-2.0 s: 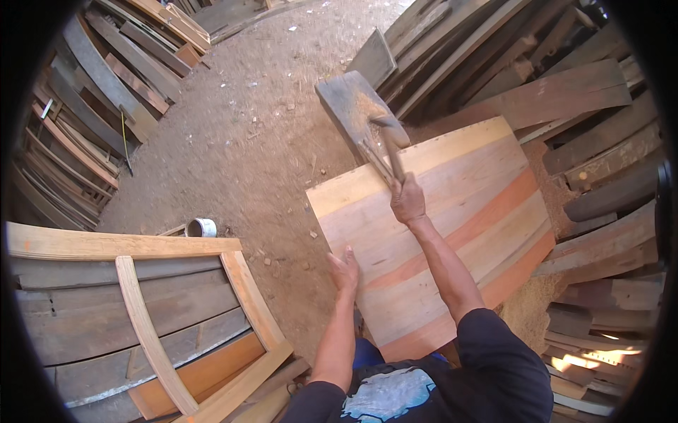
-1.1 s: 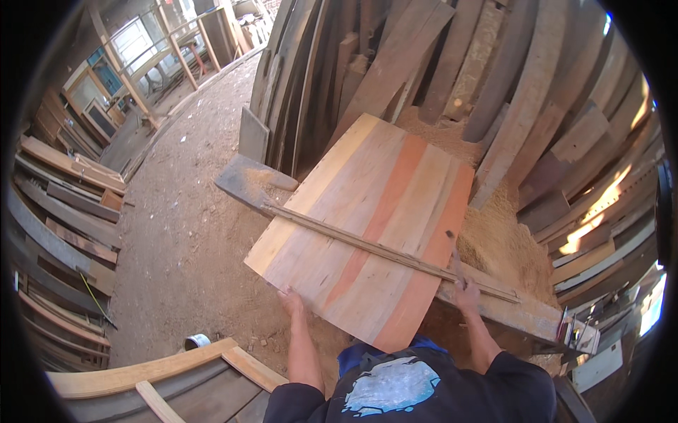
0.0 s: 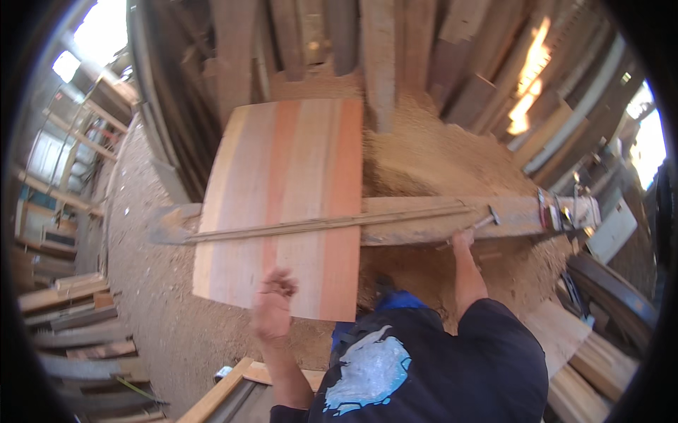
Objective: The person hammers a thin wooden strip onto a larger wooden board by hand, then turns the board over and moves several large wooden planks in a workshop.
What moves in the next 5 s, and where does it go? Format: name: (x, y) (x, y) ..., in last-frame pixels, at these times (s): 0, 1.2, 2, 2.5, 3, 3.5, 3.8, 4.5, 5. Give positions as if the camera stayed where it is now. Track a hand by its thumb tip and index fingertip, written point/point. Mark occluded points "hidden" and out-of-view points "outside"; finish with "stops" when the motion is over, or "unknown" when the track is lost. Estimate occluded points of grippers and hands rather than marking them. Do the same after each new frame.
hammer: (479, 224) (462, 222) stops
cracked reddish plank: (235, 53) (235, 53) (235, 53) (235, 53) (235, 53) (240, 51) (251, 61) (227, 66) (221, 66)
left hand: (259, 299)/(276, 269) (212, 358)/(215, 354) (170, 302)/(169, 295) (155, 239)/(156, 227) (169, 179)/(174, 166) (224, 82)/(221, 71) (237, 72)/(234, 65) (216, 82)/(213, 77) (212, 87)/(210, 83)
right hand: (456, 229)/(470, 224) (293, 270)/(313, 252) (216, 234)/(225, 225) (216, 231)/(223, 227) (216, 226)/(225, 225) (215, 234)/(222, 233) (212, 235)/(218, 233) (213, 237)/(220, 235) (226, 163)/(234, 157)

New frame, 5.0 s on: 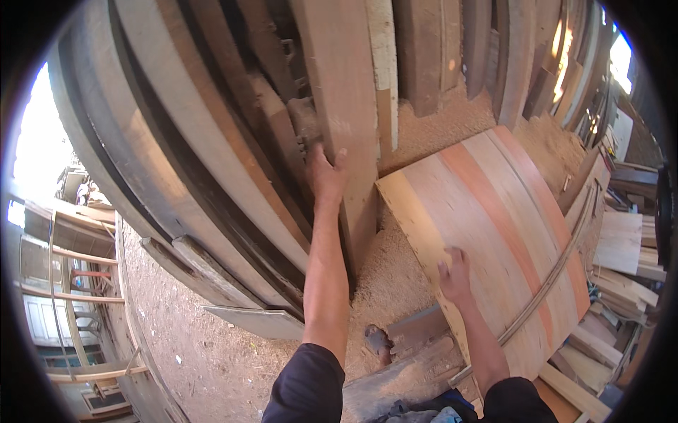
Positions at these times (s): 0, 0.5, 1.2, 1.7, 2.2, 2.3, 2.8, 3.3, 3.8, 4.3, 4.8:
cracked reddish plank: (341, 106) (331, 114) (346, 91) (319, 99) (308, 139) (294, 146) (285, 148) (273, 130) (260, 140) (420, 142) (460, 154)
wide brown plank: (212, 132) (212, 132) (212, 132) (212, 132) (212, 132) (212, 132) (212, 132) (212, 132) (194, 175) (222, 169) (209, 161)
left hand: (342, 151)/(322, 145) (336, 184)/(322, 180) (346, 207)/(333, 200) (308, 230)/(248, 210) (298, 202)/(246, 201) (293, 208)/(244, 204) (281, 216)/(245, 200) (312, 239)/(267, 229) (294, 265)/(265, 239) (306, 239)/(265, 223) (233, 153)/(174, 133)
right hand: (441, 263)/(448, 249) (366, 168)/(374, 144) (380, 139)/(366, 138) (359, 135)/(367, 130) (326, 177)/(329, 162) (304, 191)/(315, 175) (298, 200)/(315, 159) (317, 200)/(335, 168) (316, 193)/(317, 181) (412, 225)/(417, 198) (421, 246)/(423, 235)

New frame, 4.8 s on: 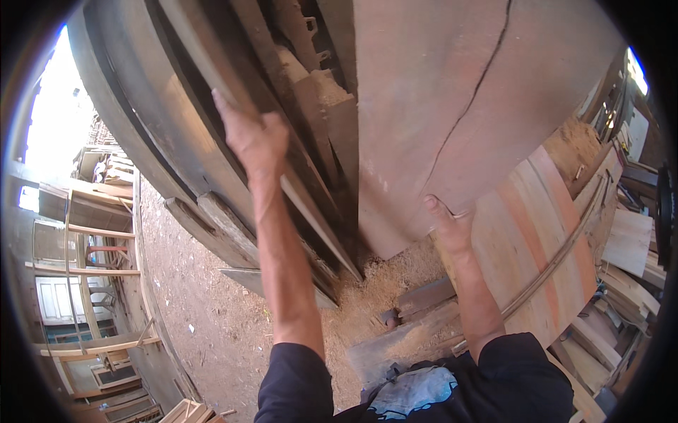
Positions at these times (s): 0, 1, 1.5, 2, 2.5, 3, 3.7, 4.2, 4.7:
cracked reddish plank: (456, 106) (451, 129) (109, 387) (176, 108) (211, 178) (211, 178) (211, 178) hidden hidden
wide brown plank: (244, 116) (151, 268) (137, 357) (75, 346) (80, 337) (111, 299) (455, 412) (370, 150) (145, 106)
left hand: (265, 110)/(211, 93) (243, 318)/(225, 313) (221, 382)/(193, 377) (235, 365)/(206, 358) (228, 366)/(201, 360) (263, 333)/(231, 301) (344, 281)/(364, 230) (177, 326)/(208, 205) (231, 229)/(231, 206)
right hand: (429, 196)/(432, 189) (435, 198)/(435, 193) (277, 108)/(293, 86) (293, 123)/(312, 95) (303, 114)/(325, 87) (159, 322)/(127, 256) (429, 401)/(448, 382) unknown

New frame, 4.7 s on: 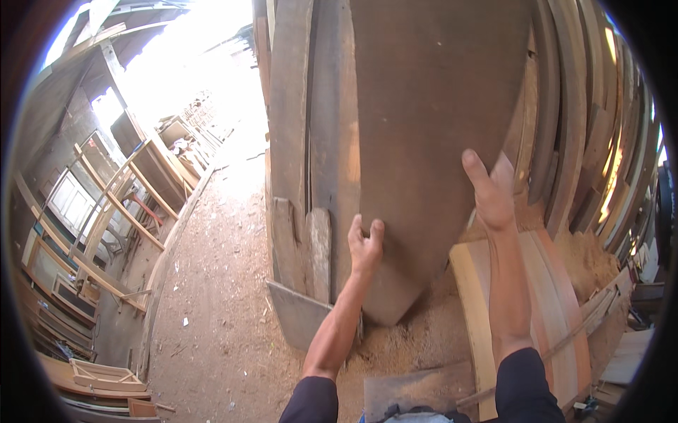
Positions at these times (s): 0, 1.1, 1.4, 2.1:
wide brown plank: (429, 137) (381, 179) (387, 201) (384, 206)
left hand: (379, 220)/(372, 214) (392, 259)/(376, 233) (390, 272)/(376, 248) (385, 243)/(363, 220)
right hand: (465, 147)/(463, 124) (392, 243)/(394, 222) (445, 321)/(448, 317) (416, 236)/(429, 222)

